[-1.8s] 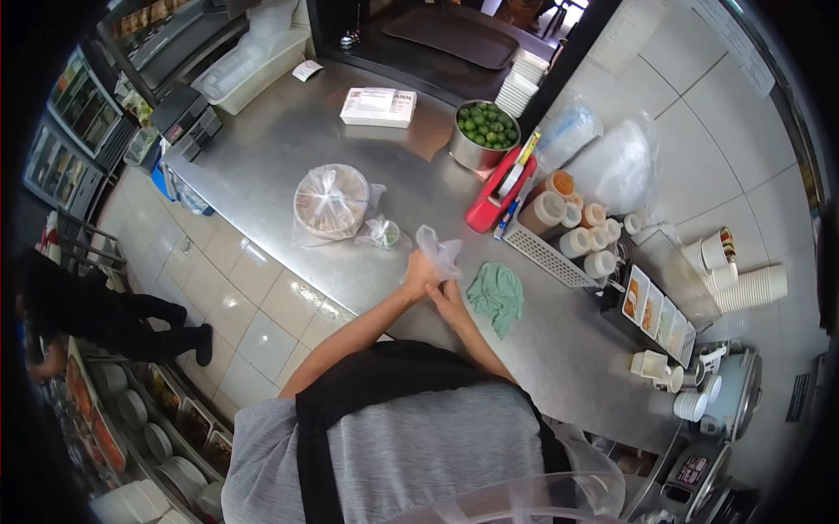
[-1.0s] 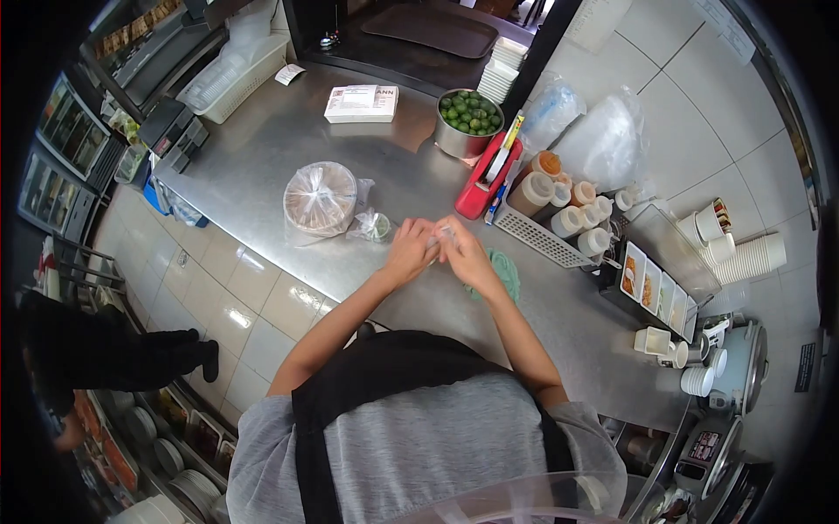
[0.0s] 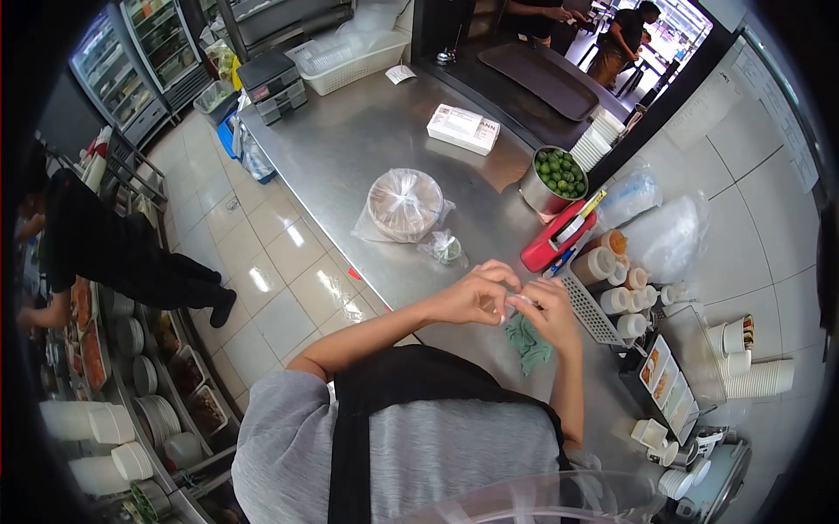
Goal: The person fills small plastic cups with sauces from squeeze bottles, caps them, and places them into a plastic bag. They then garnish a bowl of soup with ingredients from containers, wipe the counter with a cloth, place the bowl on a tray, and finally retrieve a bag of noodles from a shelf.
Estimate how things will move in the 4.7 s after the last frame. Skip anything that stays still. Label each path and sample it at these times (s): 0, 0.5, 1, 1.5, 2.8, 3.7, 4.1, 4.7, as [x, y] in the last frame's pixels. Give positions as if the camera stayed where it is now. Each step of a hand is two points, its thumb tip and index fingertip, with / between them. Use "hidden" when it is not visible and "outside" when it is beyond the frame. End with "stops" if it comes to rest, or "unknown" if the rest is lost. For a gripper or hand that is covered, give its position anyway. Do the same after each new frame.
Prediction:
small sauce cup in a clear plastic bag: [511, 305] [502, 278] [508, 276] [479, 315] [499, 303] [495, 257] stops
left hand: [502, 321]/[504, 317] [494, 276]/[499, 266] [498, 280]/[500, 279] [483, 284]/[483, 283] [493, 303]/[497, 293] [513, 262]/[522, 220] [582, 115]/[578, 124] [594, 126]/[600, 136]
right hand: [513, 299]/[530, 306] [514, 284]/[510, 281] [505, 290]/[523, 286] [488, 303]/[493, 291] [505, 323]/[511, 310] [513, 301]/[520, 291] [517, 294]/[523, 289] [508, 291]/[519, 290]

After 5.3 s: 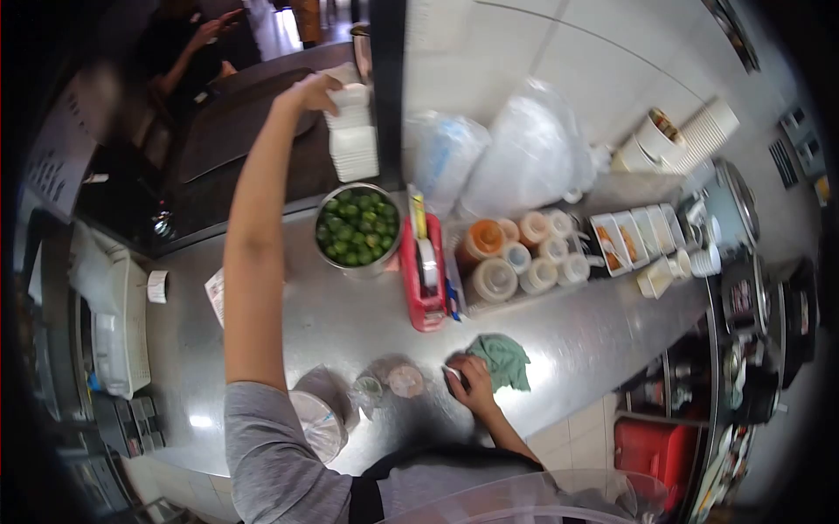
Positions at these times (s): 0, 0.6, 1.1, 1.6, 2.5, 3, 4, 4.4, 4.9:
small white square sauce dish: [346, 97] [340, 186] [280, 312] [289, 265] [310, 273] [288, 210] [327, 174] stops
large squeeze bottle of red sauce: [481, 241] [482, 239] [500, 199] [387, 211] [398, 211] [429, 198] [478, 238] [488, 247] [488, 247]
small white square sauce dish: hidden [345, 104] [345, 104] [345, 104] [345, 104] [345, 104] [350, 105] [333, 120] [303, 461]
squeeze bottle of brown sauce: [552, 252] [552, 252] [552, 252] [552, 252] [552, 252] [552, 252] [552, 252] [552, 252] [575, 255]
left hand: [331, 116]/[340, 88] [340, 213]/[332, 174] [291, 327]/[275, 283] [305, 274]/[279, 238] [323, 285]/[297, 251] [300, 220]/[280, 198] [339, 117]/[342, 110] [323, 119]/[326, 121] [268, 470]/[288, 429]
right hand: [448, 376]/[452, 367] [475, 260]/[491, 222] [501, 197]/[546, 82] [388, 217]/[352, 194] [393, 211]/[379, 203] [412, 225]/[420, 155] [490, 251]/[466, 216] [564, 254]/[577, 235] [583, 251]/[597, 232]

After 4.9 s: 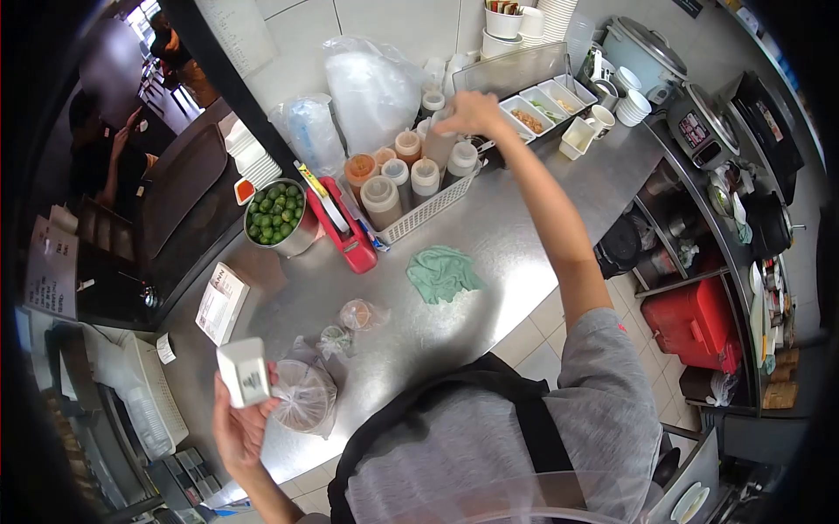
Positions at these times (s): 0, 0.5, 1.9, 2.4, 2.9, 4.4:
small white square sauce dish: [244, 372] [386, 358] [428, 309] [429, 309] [427, 309] [417, 272]
squeeze bottle of brown sauce: [439, 141] [508, 208] [505, 223] [513, 208] [503, 218] [473, 224]
left hand: [219, 384]/[234, 353] [366, 367]/[350, 350] [430, 321]/[413, 306] [432, 322]/[416, 305] [431, 321]/[413, 302] [433, 278]/[397, 262]
right hand: [438, 134]/[452, 115] [510, 197]/[520, 179] [494, 238]/[502, 204] [499, 226]/[505, 197] [495, 235]/[500, 202] [467, 229]/[455, 223]

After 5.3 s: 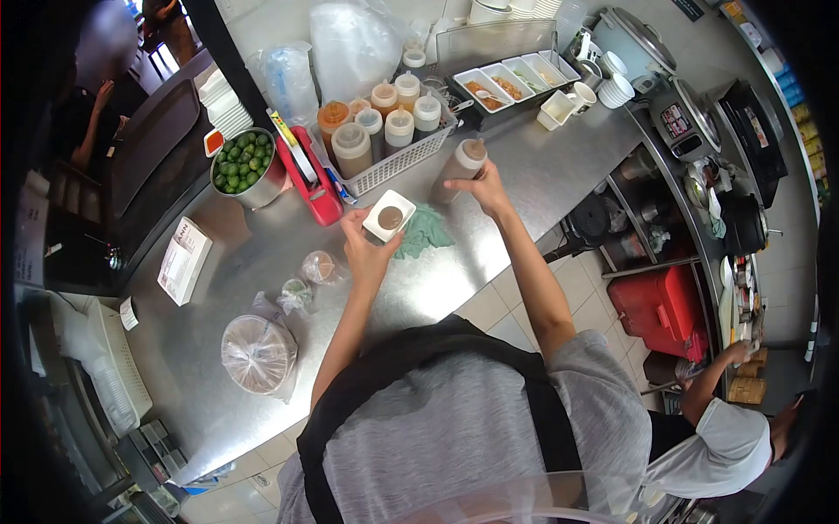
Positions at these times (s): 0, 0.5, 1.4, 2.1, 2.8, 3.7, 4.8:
small white square sauce dish: [389, 216] [386, 219] [386, 223] [377, 211] [375, 205] [372, 208] [290, 268]
squeeze bottle of brown sauce: [461, 169] [459, 170] [471, 162] [440, 167] [438, 162] [426, 174] [411, 68]
left hand: [403, 231]/[364, 211] [400, 233]/[363, 214] [398, 238]/[365, 219] [389, 224]/[356, 205] [388, 221]/[354, 202] [384, 223]/[348, 207] [307, 286]/[258, 274]
right hand: [447, 193]/[451, 157] [447, 195]/[450, 159] [456, 179]/[468, 149] [431, 173]/[413, 166] [424, 170]/[411, 163] [425, 204]/[418, 162] [398, 66]/[408, 46]

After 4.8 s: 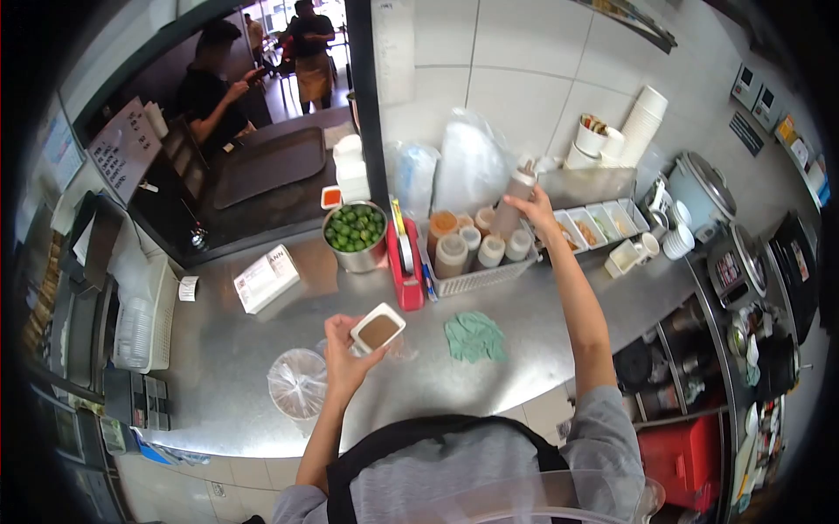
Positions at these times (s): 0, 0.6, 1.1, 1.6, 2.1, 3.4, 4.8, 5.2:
small white square sauce dish: [378, 329] [343, 325] [298, 265] [294, 207] [308, 205] [317, 191] hidden [326, 211]
squeeze bottle of brown sauce: [514, 202] [511, 217] [505, 226] [503, 233] [503, 233] [503, 233] [503, 233] hidden
green cloth: [475, 337] [475, 337] [475, 337] [475, 337] [475, 337] [475, 337] [463, 333] [520, 347]
left hand: [385, 348]/[350, 322] [354, 346]/[315, 320] [303, 279]/[272, 259] [300, 211]/[276, 205] [313, 209]/[292, 203] [305, 188]/[294, 191] [354, 184]/[350, 182] [519, 361]/[517, 340]
right hand: [506, 199]/[516, 183] [507, 235]/[516, 208] [503, 246]/[502, 227] [540, 296]/[558, 284] [525, 329]/[542, 317] [526, 327]/[540, 317] [480, 348]/[474, 328] [525, 325]/[517, 320]

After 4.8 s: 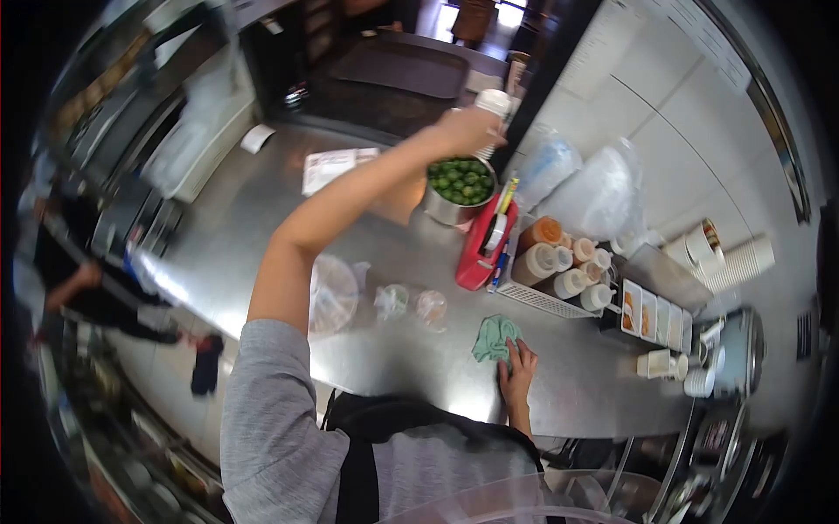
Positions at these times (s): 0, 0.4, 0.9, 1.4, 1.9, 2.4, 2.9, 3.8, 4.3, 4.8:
green cloth: [496, 338] [539, 388] [534, 358] [496, 359] [447, 358] [388, 354] [388, 354] hidden hidden hidden
clear bag of noodles: hidden hidden hidden hidden hidden [133, 189] [133, 189] [144, 196] [141, 193] [111, 199]
left hand: [499, 142]/[494, 137] [533, 401]/[543, 381] [433, 440]/[428, 402] [245, 498]/[226, 491] [165, 431]/[155, 422] [126, 392]/[121, 386] [88, 335]/[85, 326] [86, 291]/[88, 283] [82, 290]/[84, 279] [78, 258]/[86, 246]
right hand: [502, 363]/[510, 342] [557, 372]/[552, 361] [521, 360]/[533, 337] [210, 433]/[198, 416] [159, 341]/[159, 327] [102, 283]/[104, 274] [130, 182]/[138, 175] [148, 176]/[154, 171] [145, 190]/[150, 182] [118, 200]/[117, 198]

